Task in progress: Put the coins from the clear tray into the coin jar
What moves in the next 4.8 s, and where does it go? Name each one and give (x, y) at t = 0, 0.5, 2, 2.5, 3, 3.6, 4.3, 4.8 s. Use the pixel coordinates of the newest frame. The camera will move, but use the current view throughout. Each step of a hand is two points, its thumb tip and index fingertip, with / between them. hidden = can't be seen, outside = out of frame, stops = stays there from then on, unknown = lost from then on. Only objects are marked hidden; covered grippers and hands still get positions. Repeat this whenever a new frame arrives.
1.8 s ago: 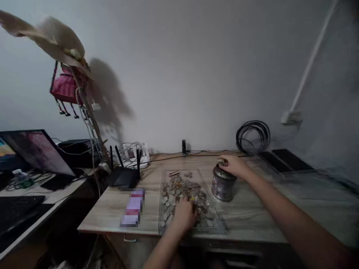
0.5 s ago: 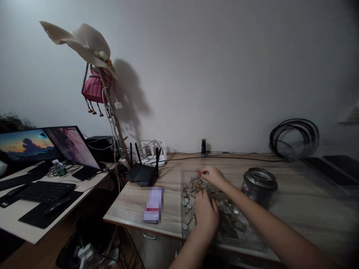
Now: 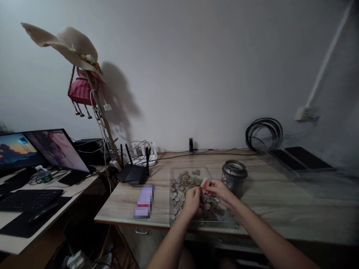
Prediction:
silver coin: (203, 184) (224, 167) hidden hidden hidden hidden hidden hidden
handful of coins: hidden hidden hidden (190, 195) (188, 187) (189, 195) (193, 193) (195, 193)
silver coin: hidden hidden hidden hidden (193, 180) (194, 180) (233, 163) hidden
left hand: (200, 186)/(206, 195) (206, 195)/(207, 200) (205, 203)/(197, 193) (203, 204)/(199, 197) (186, 183)/(189, 181) (190, 192)/(189, 187) (193, 189)/(192, 189) (195, 190)/(194, 191)
right hand: (203, 186)/(205, 189) (225, 166)/(225, 167) (204, 185)/(201, 183) (195, 184)/(196, 182) (194, 182)/(193, 182) (197, 180)/(195, 180) (235, 165)/(233, 164) (205, 183)/(202, 180)

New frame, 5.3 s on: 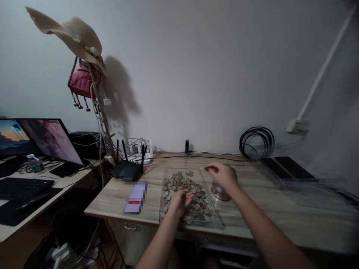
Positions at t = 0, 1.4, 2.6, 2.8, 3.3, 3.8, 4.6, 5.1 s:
silver coin: hidden hidden (191, 200) (192, 196) (227, 166) hidden hidden hidden
left hand: (186, 191)/(188, 191) (178, 187)/(186, 188) (180, 188)/(188, 190) (186, 191)/(190, 192) (192, 195)/(194, 195) unknown
right hand: (210, 170)/(206, 168) (201, 177)/(198, 177) (197, 210)/(196, 206) (198, 207)/(196, 205) (229, 167)/(227, 167) (207, 187)/(206, 187) (194, 221)/(192, 216) (195, 221)/(191, 217)

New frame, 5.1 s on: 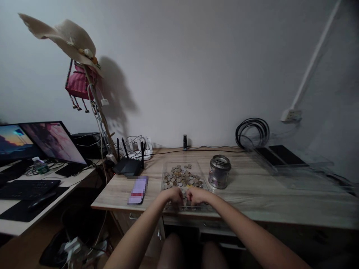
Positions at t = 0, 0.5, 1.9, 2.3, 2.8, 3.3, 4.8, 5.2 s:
metal coin jar: (219, 172) (219, 172) (219, 172) (219, 172) (219, 172) (219, 172) (217, 167) (206, 159)
handful of coins: (183, 196) (181, 190) (188, 187) (187, 188) (188, 189) (185, 171) (184, 166) (182, 164)
silver coin: hidden hidden (190, 183) (189, 183) (221, 159) hidden hidden hidden
left hand: (180, 206)/(182, 205) (181, 185)/(183, 182) (190, 183)/(191, 185) (190, 181)/(190, 186) (191, 184)/(191, 184) (189, 168)/(190, 171) (188, 165)/(188, 164) (186, 161)/(185, 163)
right hand: (193, 207)/(189, 204) (189, 186)/(192, 186) (208, 162)/(206, 160) (189, 181)/(187, 185) (222, 158)/(221, 159) (219, 155)/(218, 154) (217, 167)/(217, 152) (204, 157)/(209, 146)

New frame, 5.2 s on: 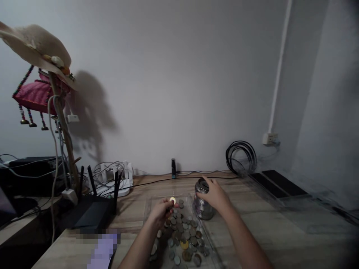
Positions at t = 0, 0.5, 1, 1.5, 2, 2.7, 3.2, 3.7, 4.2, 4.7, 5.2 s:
handful of coins: (171, 205) (168, 203) (172, 212) (173, 208) (169, 207) (171, 215) (172, 207) (171, 206) (171, 210) stops
silver coin: (173, 200) (171, 195) (203, 176) hidden hidden hidden hidden hidden hidden hidden hidden
silver coin: hidden hidden hidden (176, 204) (172, 200) (203, 181) hidden hidden hidden hidden hidden
silver coin: hidden hidden hidden hidden hidden hidden (175, 201) (176, 195) (203, 181) hidden hidden
left hand: (176, 201)/(174, 203) (173, 197)/(173, 201) (177, 212)/(179, 204) (180, 206)/(177, 207) (174, 199)/(173, 203) (180, 212)/(181, 209) (175, 199)/(173, 205) (175, 198)/(178, 202) (175, 201)/(179, 203) (175, 207)/(175, 199) (178, 204)/(181, 202)
right hand: (199, 193)/(203, 176) (175, 195)/(173, 192) (202, 179)/(200, 177) (201, 179)/(200, 179) (174, 199)/(170, 198) (204, 181)/(202, 181) (193, 187)/(189, 184) (180, 193)/(178, 194) (204, 180)/(203, 181) (203, 179)/(201, 175) (176, 204)/(173, 205)

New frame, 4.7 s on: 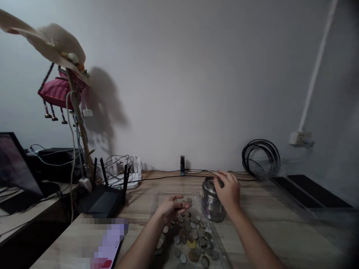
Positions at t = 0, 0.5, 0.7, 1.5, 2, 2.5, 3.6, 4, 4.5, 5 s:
handful of coins: hidden hidden hidden hidden hidden hidden (179, 217) (180, 221) (176, 204) (175, 207)
left hand: (183, 205)/(183, 197) (186, 203)/(190, 201) (183, 199)/(188, 200) (178, 192)/(185, 198) (175, 188)/(184, 195) (180, 194)/(185, 199) unknown
right hand: (215, 178)/(213, 174) (183, 202)/(181, 203) (194, 190)/(191, 191) (204, 186)/(199, 181) (188, 195)/(186, 198) (216, 179)/(216, 182) (186, 228)/(181, 218) (188, 230)/(185, 228) (182, 200)/(184, 200) (180, 192)/(177, 196)

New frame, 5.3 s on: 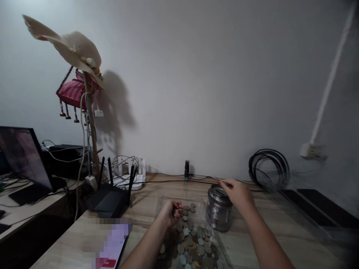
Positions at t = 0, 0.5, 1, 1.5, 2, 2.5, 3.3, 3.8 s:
silver coin: (220, 183) (218, 190) hidden hidden hidden hidden hidden hidden
silver coin: hidden hidden (183, 201) (214, 184) hidden hidden hidden hidden
left hand: (180, 206)/(180, 202) (184, 209)/(185, 203) (183, 197)/(185, 197) (179, 202)/(182, 200) (182, 208)/(180, 201) (176, 196)/(184, 200) (176, 194)/(186, 198) (176, 191)/(188, 195)
right hand: (219, 183)/(218, 185) (218, 189)/(218, 192) (187, 204)/(184, 205) (214, 187)/(211, 186) (218, 187)/(215, 183) (185, 208)/(181, 209) (215, 188)/(212, 183) (190, 203)/(185, 204)

